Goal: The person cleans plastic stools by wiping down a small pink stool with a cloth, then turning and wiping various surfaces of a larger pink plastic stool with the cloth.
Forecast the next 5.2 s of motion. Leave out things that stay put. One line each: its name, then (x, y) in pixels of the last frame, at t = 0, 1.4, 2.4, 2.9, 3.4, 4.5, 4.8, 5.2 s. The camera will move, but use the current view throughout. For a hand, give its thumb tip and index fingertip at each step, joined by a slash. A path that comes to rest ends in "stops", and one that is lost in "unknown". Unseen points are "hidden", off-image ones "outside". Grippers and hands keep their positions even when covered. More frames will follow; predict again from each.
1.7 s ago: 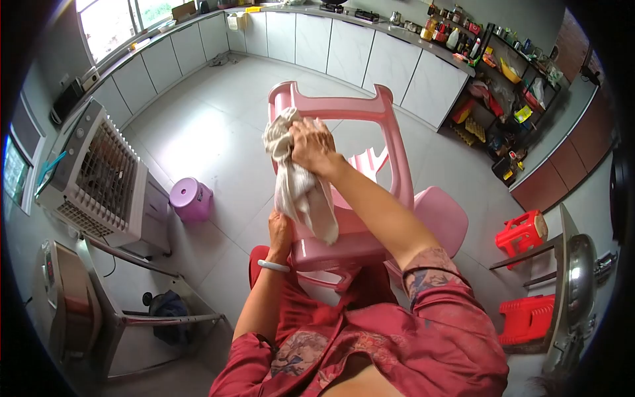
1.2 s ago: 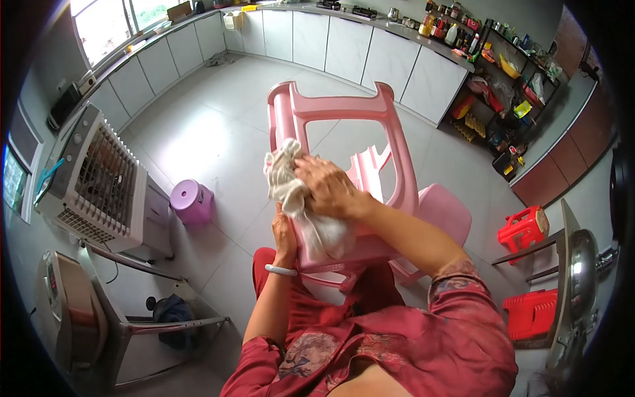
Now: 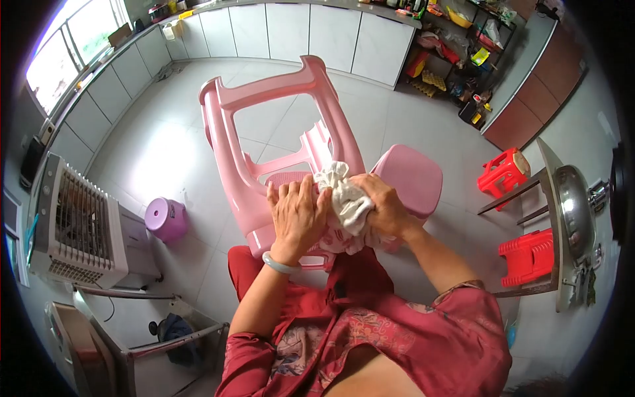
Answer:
large pink plastic stool: (286, 169) (288, 144) (296, 140) (296, 140) (294, 141) (304, 150) (306, 153) (301, 145)
white cloth with pink print: (345, 203) (330, 110) (344, 109) (342, 89) (327, 82) (357, 128) (364, 174) (338, 164)
left hand: (322, 192)/(305, 173) (318, 196)/(308, 189) (319, 196)/(310, 188) (322, 194)/(313, 185) (319, 190)/(311, 183) (321, 188)/(313, 178) (319, 190)/(313, 185) (324, 189)/(317, 184)
right hand: (359, 202)/(353, 179) (329, 96)/(329, 85) (338, 87)/(338, 92) (338, 76)/(345, 61) (329, 81)/(331, 74) (351, 128)/(339, 131) (360, 157)/(347, 161) (346, 173)/(347, 151)

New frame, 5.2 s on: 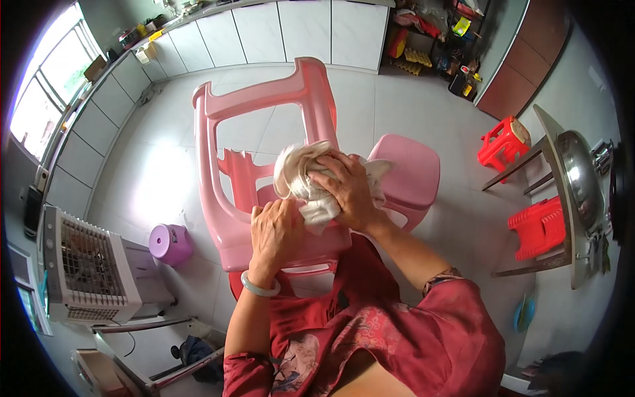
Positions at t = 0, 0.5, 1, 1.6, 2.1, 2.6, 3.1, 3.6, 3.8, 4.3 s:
large pink plastic stool: (270, 169) (269, 174) (264, 170) (256, 172) (264, 173) (261, 173) (255, 171) stops
white cloth with pink print: (313, 184) (318, 74) (296, 111) (266, 112) (274, 108) (248, 98) (214, 114) (220, 115) (203, 158) (195, 132)
left hand: (303, 213)/(294, 207) (305, 217)/(296, 214) (305, 213)/(296, 210) (302, 204)/(293, 204) (271, 203)/(259, 213) (288, 214)/(271, 220) (289, 214)/(272, 219) (287, 215)/(272, 219) (287, 215)/(270, 219) (281, 214)/(275, 216)
right hand: (323, 192)/(320, 167) (324, 65)/(327, 58) (275, 122)/(273, 113) (266, 117)/(261, 101) (284, 113)/(279, 100) (247, 84)/(248, 70) (194, 132)/(186, 121) (185, 135)/(190, 124) (193, 160)/(194, 150) (186, 141)/(182, 128)

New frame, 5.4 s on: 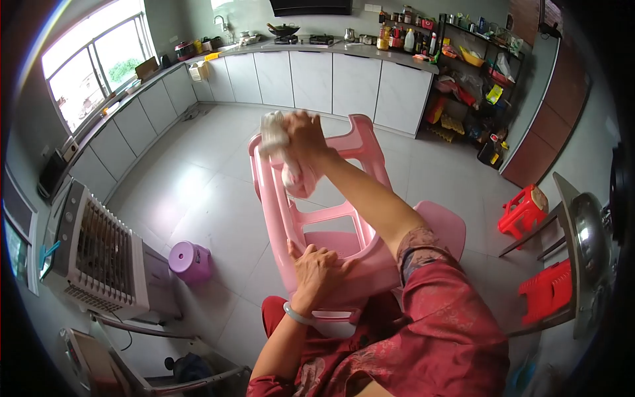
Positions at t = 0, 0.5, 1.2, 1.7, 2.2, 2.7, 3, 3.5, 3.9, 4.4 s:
large pink plastic stool: (325, 218) (336, 216) (345, 207) (345, 208) (341, 219) (341, 228) (336, 228) (333, 224) (331, 221) (328, 215)
white cloth with pink print: (285, 151) (363, 131) (384, 181) (384, 168) (379, 208) (341, 266) (333, 268) (327, 270) (300, 252) (268, 153)
left hand: (353, 262)/(331, 266) (355, 261)/(334, 265) (357, 258)/(337, 265) (357, 256)/(337, 265) (358, 255)/(337, 263) (318, 237)/(329, 226) (323, 259)/(319, 247) (365, 289)/(354, 271) (299, 243)/(290, 228) (255, 143)/(251, 139)
right hand: (284, 150)/(285, 132) (371, 110)/(379, 102) (384, 168)/(384, 151) (381, 173)/(379, 153) (385, 222)/(387, 199) (333, 284)/(331, 252) (328, 279)/(326, 241) (361, 252)/(356, 234) (353, 259)/(365, 251) (350, 259)/(363, 252)

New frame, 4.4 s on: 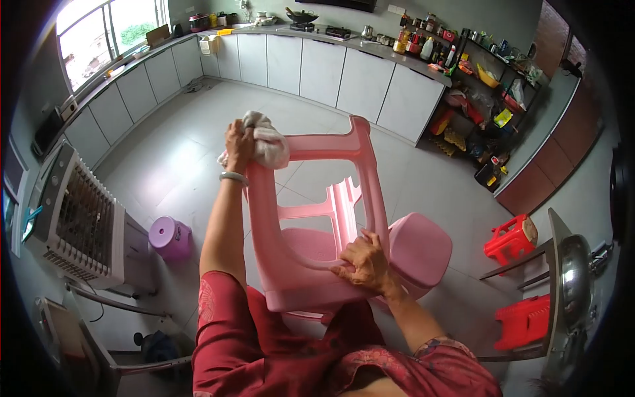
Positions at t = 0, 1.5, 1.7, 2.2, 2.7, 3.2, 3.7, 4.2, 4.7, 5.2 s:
large pink plastic stool: (316, 218) (319, 233) (317, 233) (311, 220) (315, 209) (319, 211) (324, 217) (325, 226) (351, 229) (318, 220)
white cloth with pink print: (262, 141) (288, 291) (348, 238) (332, 163) (297, 143) (369, 147) (370, 209) (374, 304) (410, 295) (362, 302)
left hand: (250, 128)/(246, 123) (281, 287)/(272, 273) (356, 263)/(344, 222) (358, 263)/(347, 245) (357, 265)/(348, 246) (358, 267)/(347, 248) (357, 255)/(344, 245) (360, 253)/(341, 247) (335, 245)/(329, 255) (261, 260)/(275, 255)
right hand: (331, 269)/(346, 263) (343, 250)/(338, 237) (369, 233)/(348, 225) (333, 165)/(332, 150) (296, 162)/(291, 152) (375, 144)/(376, 136) (369, 222)/(364, 210) (378, 299)/(383, 283) (407, 306)/(418, 288) (350, 338)/(349, 322)

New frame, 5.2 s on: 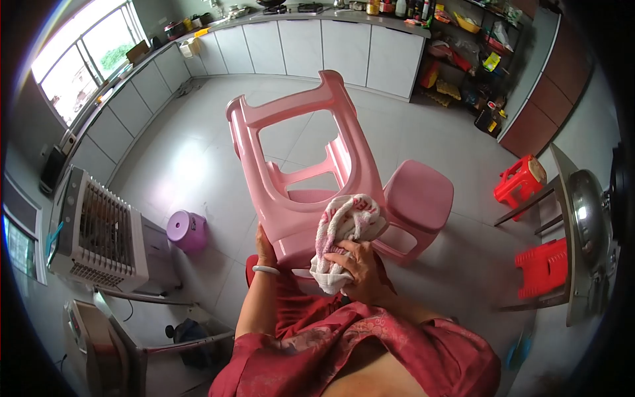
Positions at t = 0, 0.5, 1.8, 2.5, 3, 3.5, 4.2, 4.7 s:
large pink plastic stool: (306, 174) (306, 173) (292, 170) (300, 171) (305, 168) (305, 171) stops
white cloth with pink print: (342, 233) (298, 223) (234, 179) (312, 94) (346, 94) (353, 167) (280, 239) (372, 187)
left hand: (259, 219)/(272, 213) (257, 197)/(255, 186) (252, 206)/(256, 198) (250, 202)/(251, 191) (253, 197)/(254, 186) (256, 194)/(255, 184) (259, 207)/(262, 195) (256, 194)/(257, 183)
right hand: (338, 273)/(330, 254) (304, 256)/(294, 231) (246, 195)/(233, 181) (319, 89)/(320, 77) (346, 96)/(344, 85) (361, 188)/(359, 172) (287, 264)/(275, 257) (375, 202)/(381, 189)

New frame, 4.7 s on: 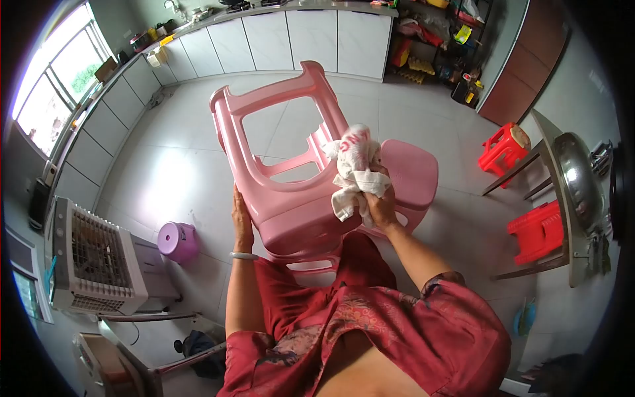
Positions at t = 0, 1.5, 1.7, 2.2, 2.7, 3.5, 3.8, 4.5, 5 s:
large pink plastic stool: (288, 167) (287, 162) (282, 166) (268, 164) (272, 163) (289, 159) (288, 157) (296, 159) (304, 155)
white cloth with pink print: (355, 171) (324, 156) (311, 194) (249, 171) (221, 146) (276, 108) (244, 123) (377, 174) (372, 193)
left hand: (238, 194)/(238, 183) (314, 174)/(296, 165) (287, 182)/(273, 168) (289, 195)/(246, 176) (292, 185)/(248, 170) (328, 194)/(310, 185) (328, 194)/(309, 187) (328, 190)/(309, 188) (289, 191)/(292, 193)
right hand: (360, 186)/(365, 171) (332, 182)/(331, 160) (315, 220)/(309, 201) (259, 186)/(245, 175) (228, 154)/(218, 144) (283, 115)/(275, 95) (253, 131)/(242, 115) (382, 172)/(369, 169) (374, 193)/(372, 180)

